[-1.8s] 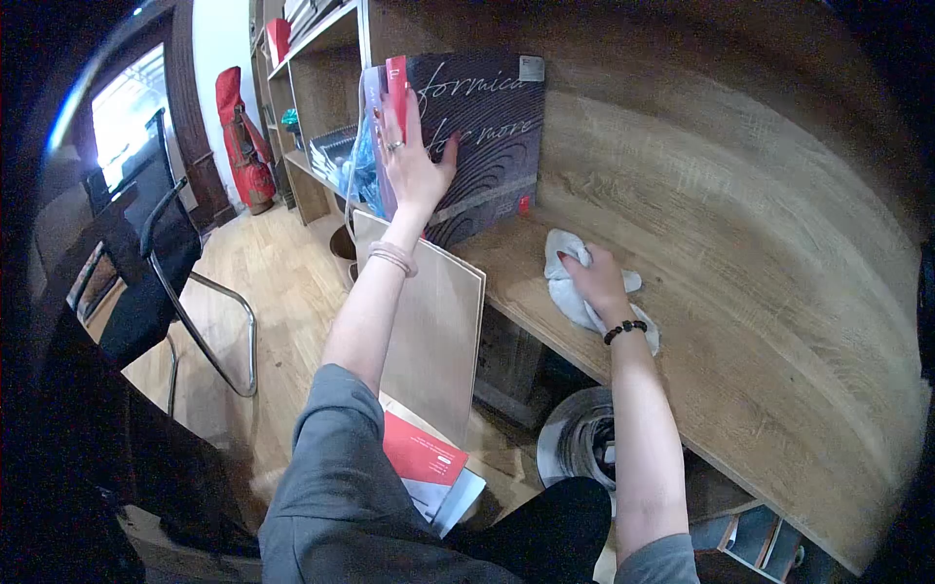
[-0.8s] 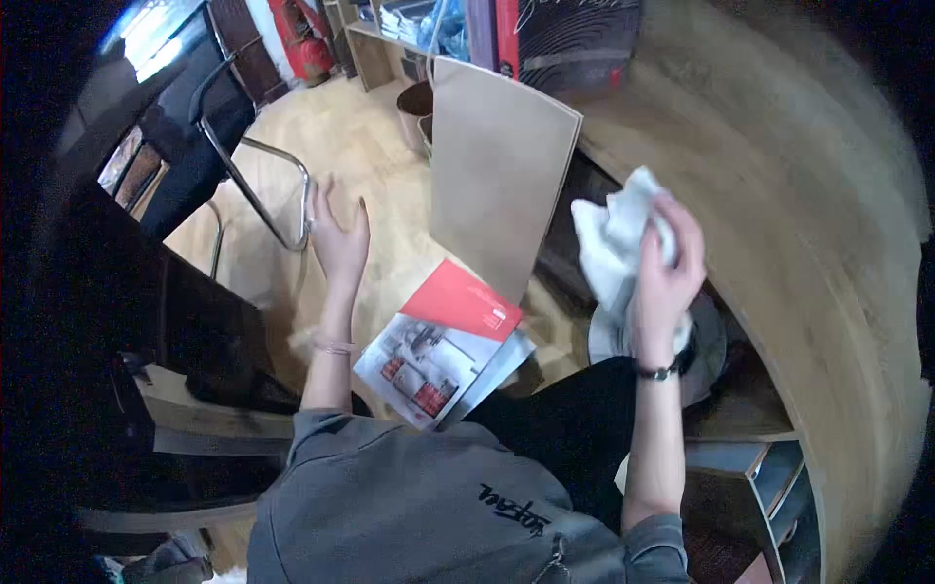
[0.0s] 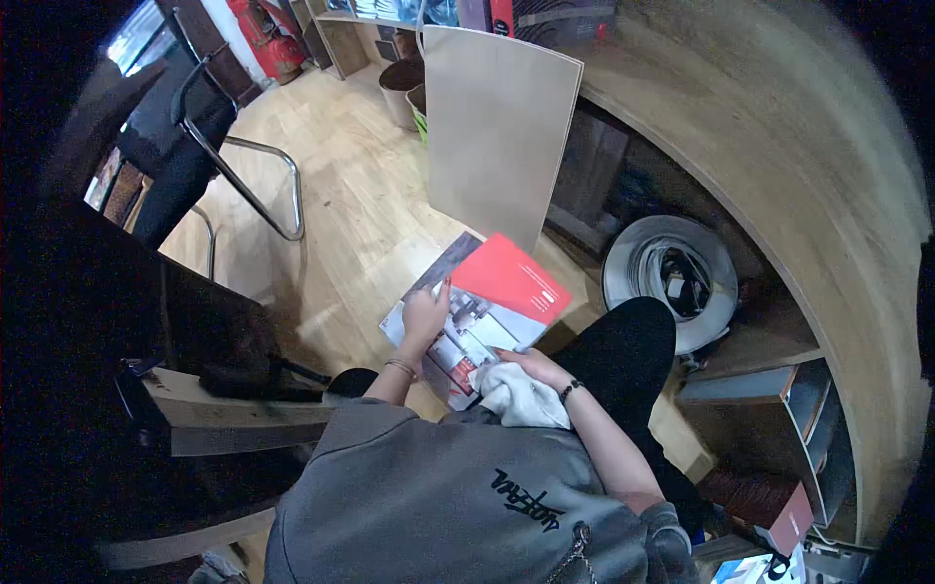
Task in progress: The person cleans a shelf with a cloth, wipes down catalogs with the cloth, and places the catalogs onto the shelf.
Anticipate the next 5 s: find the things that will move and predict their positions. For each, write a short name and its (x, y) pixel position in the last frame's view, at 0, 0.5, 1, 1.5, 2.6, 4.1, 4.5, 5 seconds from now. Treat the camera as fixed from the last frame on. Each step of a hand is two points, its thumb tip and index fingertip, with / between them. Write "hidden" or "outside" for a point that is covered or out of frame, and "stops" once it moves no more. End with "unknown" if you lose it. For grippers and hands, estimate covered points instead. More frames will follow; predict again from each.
white cleaning cloth: (520, 397) (520, 399) (560, 415) (616, 467) (633, 484) (633, 349) (608, 333) (582, 371)
red and white JASTAR catalog: (482, 318) (487, 314) (569, 359) (663, 389) (613, 361) (612, 365) (622, 367) (623, 370)
left hand: (449, 282)/(433, 297) (464, 292)/(449, 283) (541, 356)/(534, 307) (672, 370)/(688, 334) (546, 310)/(552, 323) (527, 313)/(563, 322) (544, 322)/(576, 329) (562, 321)/(567, 330)
right hand: (500, 347)/(496, 351) (500, 357)/(506, 371) (588, 363)/(581, 336) (643, 447)/(654, 430) (648, 462)/(648, 459) (635, 329)/(663, 308) (614, 326)/(634, 289) (587, 364)/(601, 328)

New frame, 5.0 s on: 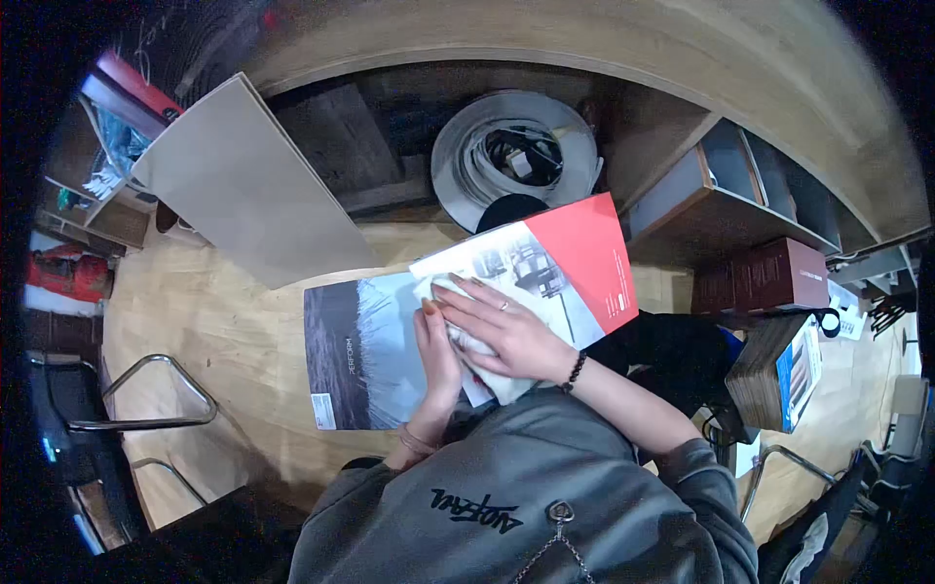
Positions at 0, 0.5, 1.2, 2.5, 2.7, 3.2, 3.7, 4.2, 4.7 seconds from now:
white cleaning cloth: (475, 343) (489, 339) (594, 268) (595, 243) (560, 315) (599, 230) (584, 257) (511, 297) (519, 296)
left hand: (424, 307)/(441, 304) (426, 298)/(441, 289) (427, 295)/(436, 283) (416, 289)/(419, 280) unknown
right hand: (475, 331)/(455, 290) (507, 355)/(484, 310) (586, 254)/(614, 211) (558, 266)/(582, 212) (521, 345)/(501, 293) (585, 268)/(600, 201) (546, 317)/(556, 259) (493, 339)/(482, 293) (519, 337)/(496, 308)

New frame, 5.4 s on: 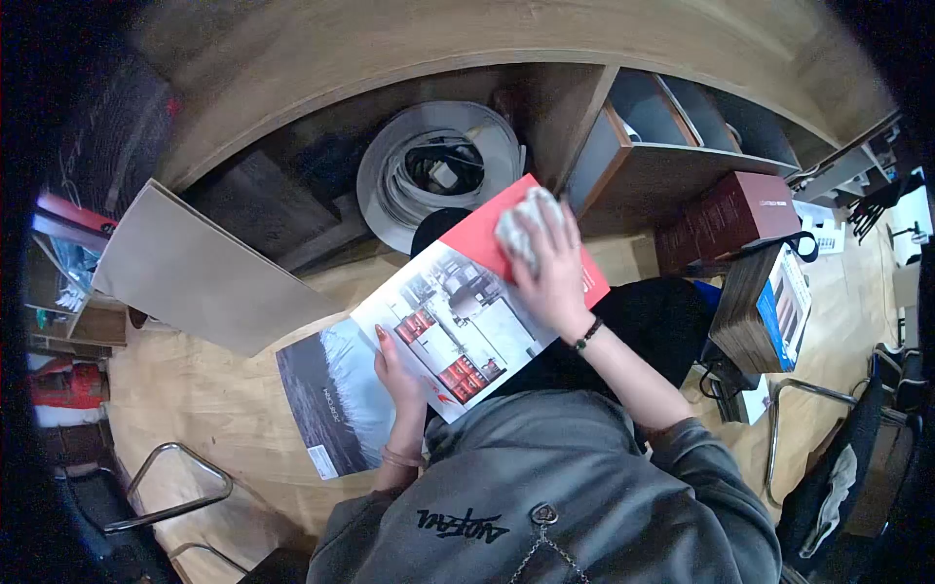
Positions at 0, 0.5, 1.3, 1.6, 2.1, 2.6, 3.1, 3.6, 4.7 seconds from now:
white cleaning cloth: (526, 234) (516, 299) (544, 267) (531, 260) (519, 227) (473, 266) (470, 300) stops
red and white JASTAR catalog: (476, 298) (479, 294) (475, 302) (476, 298) (474, 296) (495, 289) (491, 292) (487, 293) (483, 298)
left hand: (375, 334)/(396, 325) (376, 333)/(396, 321) (378, 340)/(386, 328) (377, 338)/(390, 325) (365, 334)/(369, 318) (379, 327)/(398, 311) (374, 326)/(388, 316) (374, 327)/(385, 316) (372, 336)/(380, 316)
right hand: (521, 253)/(522, 215) (540, 308)/(534, 272) (539, 300)/(535, 262) (533, 294)/(517, 256) (516, 267)/(511, 221) (470, 321)/(463, 267) unknown

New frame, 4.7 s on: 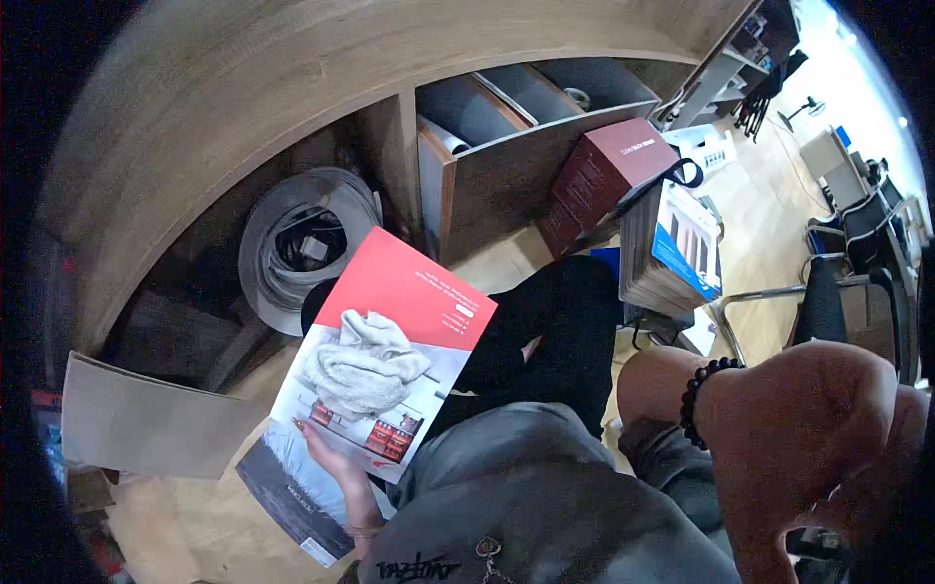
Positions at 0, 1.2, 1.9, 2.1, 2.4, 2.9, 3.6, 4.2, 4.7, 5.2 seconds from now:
white cleaning cloth: (365, 365) (365, 365) (356, 373) (376, 333) (378, 303) (384, 354) (456, 272) (489, 311) (506, 322) (619, 304)
red and white JASTAR catalog: (383, 355) (380, 355) (372, 357) (372, 359) (372, 357) (376, 354) (375, 360) (407, 360) (422, 348) (485, 335)
left hand: (297, 427)/(301, 405) (298, 424)/(309, 403) (300, 424)/(318, 409) (300, 423)/(310, 406) (301, 426)/(314, 409) (303, 424)/(310, 406) (301, 427)/(307, 404) (360, 346)/(287, 327) (378, 314)/(304, 290) (422, 304)/(366, 295)
right hand: (870, 455)/(833, 463) (800, 458)/(728, 470) (336, 427)/(292, 396) (374, 380)/(335, 370) (341, 369)/(310, 349) (382, 389)/(345, 371) (450, 295)/(451, 256) (497, 356)/(490, 319) (525, 343)/(531, 335) (640, 325)/(644, 323)

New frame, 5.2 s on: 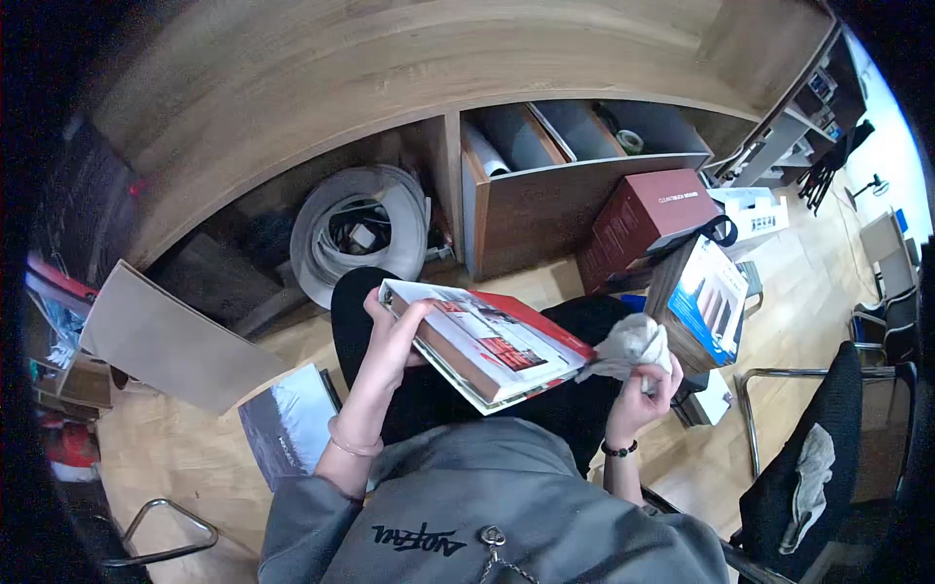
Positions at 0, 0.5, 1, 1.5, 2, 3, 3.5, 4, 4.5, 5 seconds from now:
white cleaning cloth: (631, 350) (544, 327) (554, 306) (594, 344) (626, 375) (527, 345) (531, 296) (579, 270) (591, 299) (543, 339)
red and white JASTAR catalog: (482, 345) (463, 347) (476, 334) (575, 338) (559, 346) stops
left hand: (429, 301)/(389, 284) (423, 324)/(380, 305) (416, 307)/(400, 294) (506, 366)/(506, 329) (504, 359)/(510, 338) (495, 340)/(508, 335) (503, 365)/(514, 337) stops
right hand: (639, 372)/(641, 371) (533, 397)/(530, 346) (526, 372)/(543, 335) (627, 330)/(624, 322) (636, 353)/(647, 348) (522, 375)/(537, 341) (539, 326)/(530, 286) (578, 296)/(581, 262) (587, 332)/(588, 293) (565, 366)/(554, 328)

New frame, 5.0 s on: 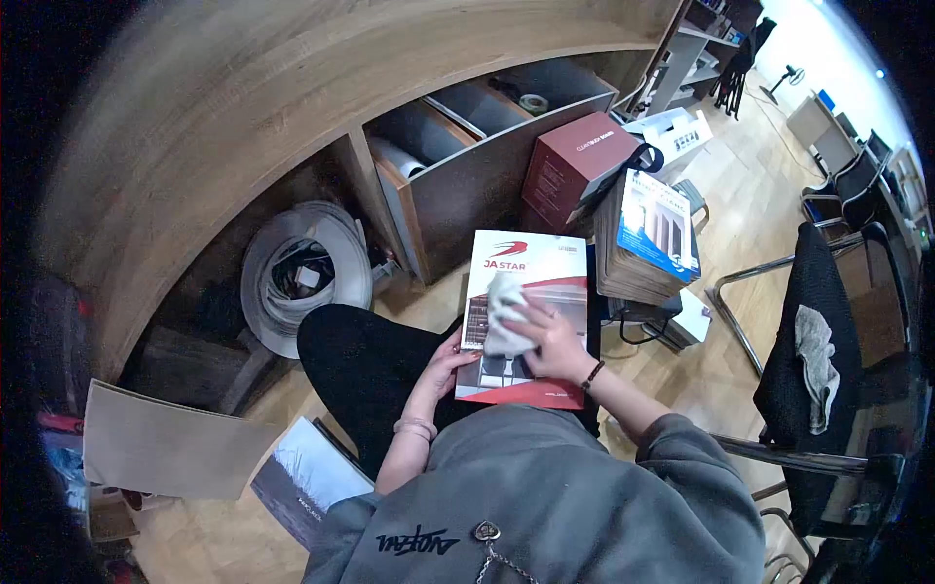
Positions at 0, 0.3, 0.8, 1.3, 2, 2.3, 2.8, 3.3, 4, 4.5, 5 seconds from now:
white cleaning cloth: (508, 315) (554, 291) (563, 345) (481, 365) (509, 372) stops
right hand: (538, 333)/(515, 302) (565, 333)/(545, 301) (586, 372)/(564, 344) (513, 378)/(472, 366) (591, 394)/(598, 394) (615, 354)/(607, 362) (595, 359)/(602, 344) (621, 456)/(577, 475) (812, 523)/(752, 565) (788, 578)/(719, 573) (793, 447)/(747, 525)

